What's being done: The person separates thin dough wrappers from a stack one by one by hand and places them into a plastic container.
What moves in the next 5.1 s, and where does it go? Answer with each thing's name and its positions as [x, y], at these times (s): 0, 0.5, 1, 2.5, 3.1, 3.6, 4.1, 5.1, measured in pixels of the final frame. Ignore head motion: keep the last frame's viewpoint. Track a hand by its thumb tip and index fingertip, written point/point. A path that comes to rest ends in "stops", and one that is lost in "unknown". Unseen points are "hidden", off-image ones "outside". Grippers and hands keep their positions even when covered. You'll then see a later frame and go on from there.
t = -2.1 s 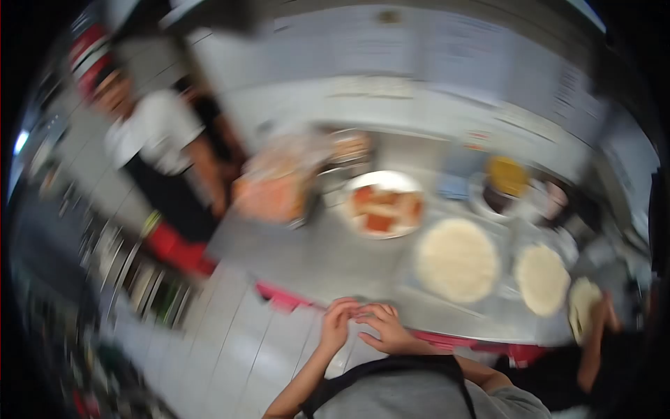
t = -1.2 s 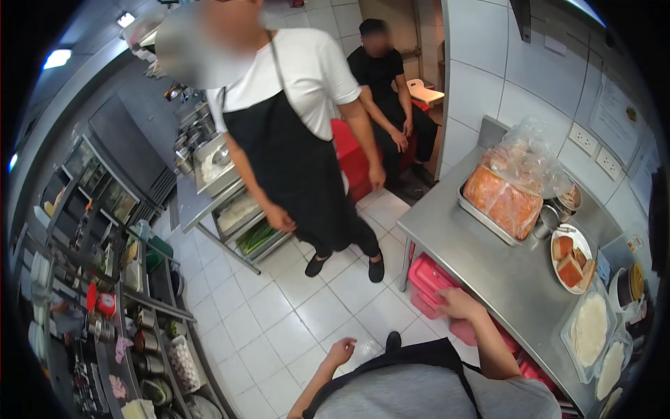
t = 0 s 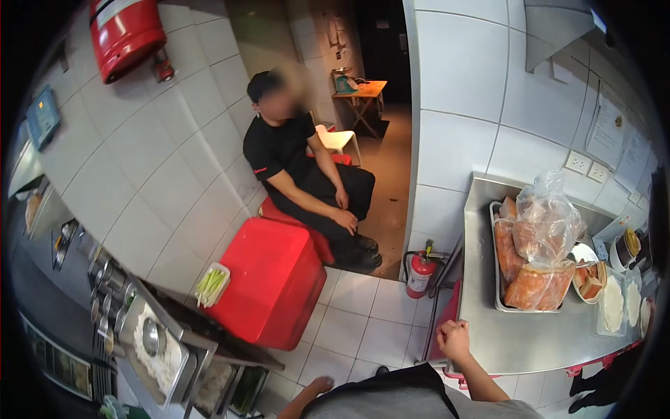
left hand: [335, 383]/[335, 382] [295, 326]/[294, 328] [345, 227]/[348, 230] [424, 357]/[425, 364] outside unknown
right hand: [442, 335]/[442, 334] [368, 302]/[372, 295] [395, 222]/[398, 217] [414, 392]/[416, 395] outside unknown

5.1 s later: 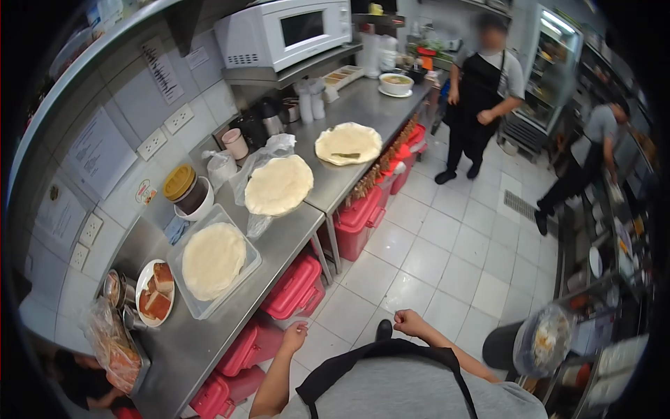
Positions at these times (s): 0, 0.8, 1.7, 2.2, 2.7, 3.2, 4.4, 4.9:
small stack of round dough wrappers: [349, 144] [349, 144] [354, 155] [321, 126] [271, 169] [265, 169] [269, 176] [271, 176]
clear plastic container of wrappers: [214, 262] [214, 262] [213, 259] [232, 243] stops
green leaf strip: [345, 155] [339, 153] [263, 172] [263, 172] hidden hidden hidden hidden
left hand: [304, 329]/[306, 325] [293, 230]/[291, 227] [260, 243]/[246, 239] [279, 210]/[260, 214] [285, 158]/[277, 155] [286, 157]/[283, 156] [281, 165]/[282, 172] [268, 165]/[274, 179]
right hand: [395, 327]/[400, 324] [348, 157]/[346, 152] [356, 130]/[364, 123] [319, 97]/[316, 99] [293, 142]/[286, 147] [285, 146]/[283, 147] [291, 158]/[281, 153] [290, 158]/[286, 159]

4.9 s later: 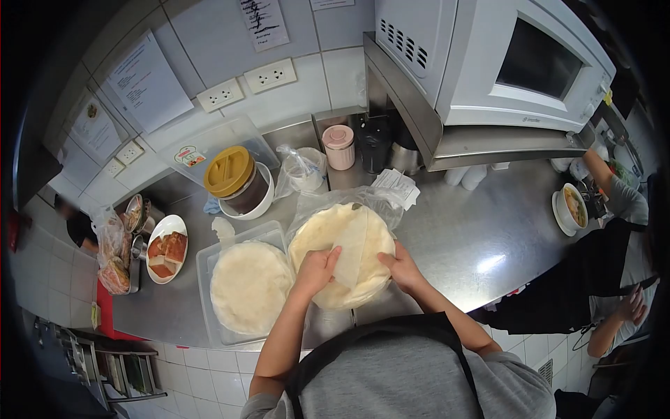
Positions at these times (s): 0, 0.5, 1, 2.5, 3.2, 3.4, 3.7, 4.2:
small stack of round dough wrappers: [341, 251] [344, 259] [343, 267] [357, 255] [351, 262] [350, 264] stops
thin translucent dough wrapper: [350, 251] [350, 259] [345, 269] [339, 257] [333, 267] [331, 273] stops
left hand: [340, 249]/[336, 267] [363, 248]/[350, 243] [355, 235]/[345, 231] [345, 225]/[336, 225] [361, 236]/[349, 220] [359, 237]/[350, 221] [345, 241]/[343, 230] [342, 240]/[342, 235]
right hand: [379, 253]/[376, 241] [364, 230]/[361, 230] [356, 234]/[355, 236] [379, 243]/[377, 237] [363, 241]/[361, 231] [363, 242]/[357, 237] [356, 246]/[349, 241] [358, 248]/[352, 240]

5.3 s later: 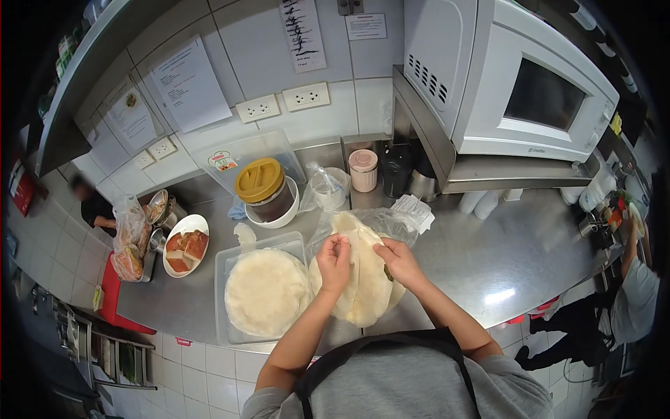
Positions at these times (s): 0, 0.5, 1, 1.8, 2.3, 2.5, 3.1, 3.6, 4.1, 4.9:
small stack of round dough wrappers: [365, 272] [366, 273] [365, 266] [374, 261] [373, 264] [370, 260] [373, 261] [372, 255] [367, 261] [381, 255]
thin translucent dough wrapper: [347, 283] [351, 280] [343, 265] [356, 283] [351, 271] [342, 258] [316, 259] [288, 254] [272, 276] [258, 283]
left hand: [347, 240]/[347, 241] [362, 240]/[354, 245] [327, 238]/[323, 246] [375, 238]/[365, 238] [368, 231]/[362, 229] [345, 221]/[340, 220] [281, 235]/[282, 240] [245, 243]/[248, 250] [216, 260]/[220, 268] [205, 249]/[213, 254]
right hand: [375, 246]/[372, 252] [369, 250]/[369, 237] [379, 243]/[374, 234] [377, 249]/[380, 232] [383, 236]/[385, 221] [396, 233]/[393, 223] [402, 243]/[396, 235] [414, 240]/[409, 229] [414, 247]/[409, 237] [420, 256]/[418, 246]

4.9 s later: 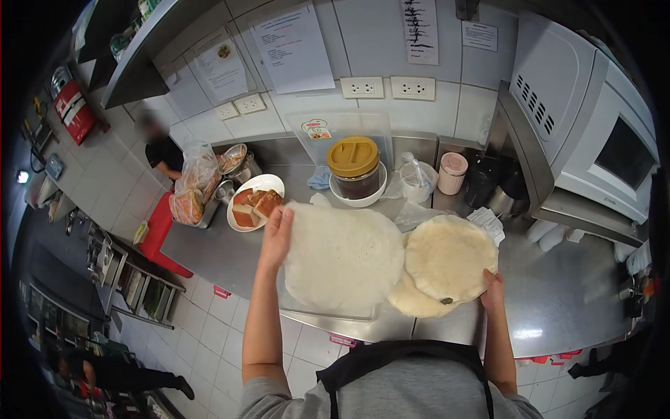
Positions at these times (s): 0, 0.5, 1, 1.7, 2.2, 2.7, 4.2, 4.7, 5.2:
small stack of round dough wrappers: [450, 259] [452, 260] [452, 258] [423, 272] [460, 258] [446, 255] [446, 274] [458, 249] [434, 268]
thin translucent dough wrapper: [341, 257] [333, 265] stops
left hand: [291, 211]/[297, 217] [301, 242]/[298, 235] [348, 272]/[345, 246] [426, 253]/[428, 245] [404, 252]/[411, 246] [454, 242]/[455, 241] [449, 257]/[449, 264] [468, 243]/[460, 238] [459, 279]/[454, 276]
right hand: [485, 270]/[485, 260] [485, 271]/[489, 264] [484, 278]/[492, 271] [467, 274]/[483, 251] [506, 252]/[505, 248] [457, 263]/[464, 235] [465, 260]/[471, 263] [475, 257]/[474, 261] [464, 284]/[468, 275]

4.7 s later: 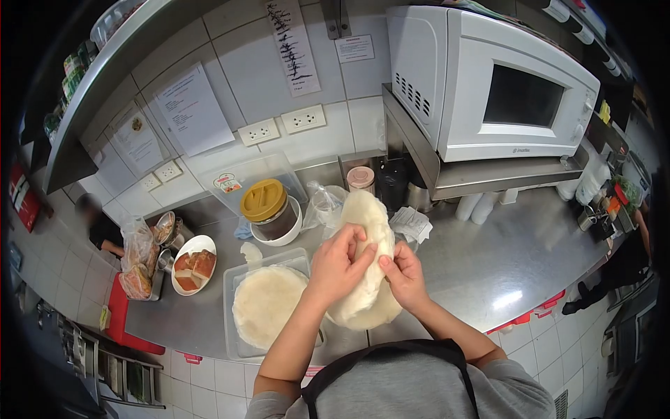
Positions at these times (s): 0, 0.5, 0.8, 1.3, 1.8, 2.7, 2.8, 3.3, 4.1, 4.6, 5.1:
small stack of round dough wrappers: [362, 257] [362, 279] [362, 278] [361, 277] [361, 274] [369, 277] [372, 275] [376, 274] [377, 275] [365, 269] [376, 268]
thin translucent dough wrapper: hidden [392, 288] [393, 285] [388, 287] [380, 276] [355, 279] [353, 278] [343, 275] [341, 280] [334, 279] [340, 277]
left hand: [369, 247]/[360, 246] [390, 282]/[384, 281] [395, 278]/[393, 272] [386, 273]/[384, 271] [373, 260]/[371, 261] [362, 253]/[356, 256] [353, 253]/[346, 259] [330, 257]/[326, 258] [330, 250]/[326, 251] [322, 255]/[323, 253] [321, 252]/[319, 249]
right hand: [383, 258]/[384, 261] [398, 285]/[401, 275] [396, 287]/[398, 271] [395, 277]/[397, 266] [397, 269]/[399, 261] [383, 256]/[382, 252] [387, 257]/[385, 253] [394, 257]/[388, 255] [381, 246]/[384, 235] [380, 259]/[378, 249] [386, 241]/[390, 234]

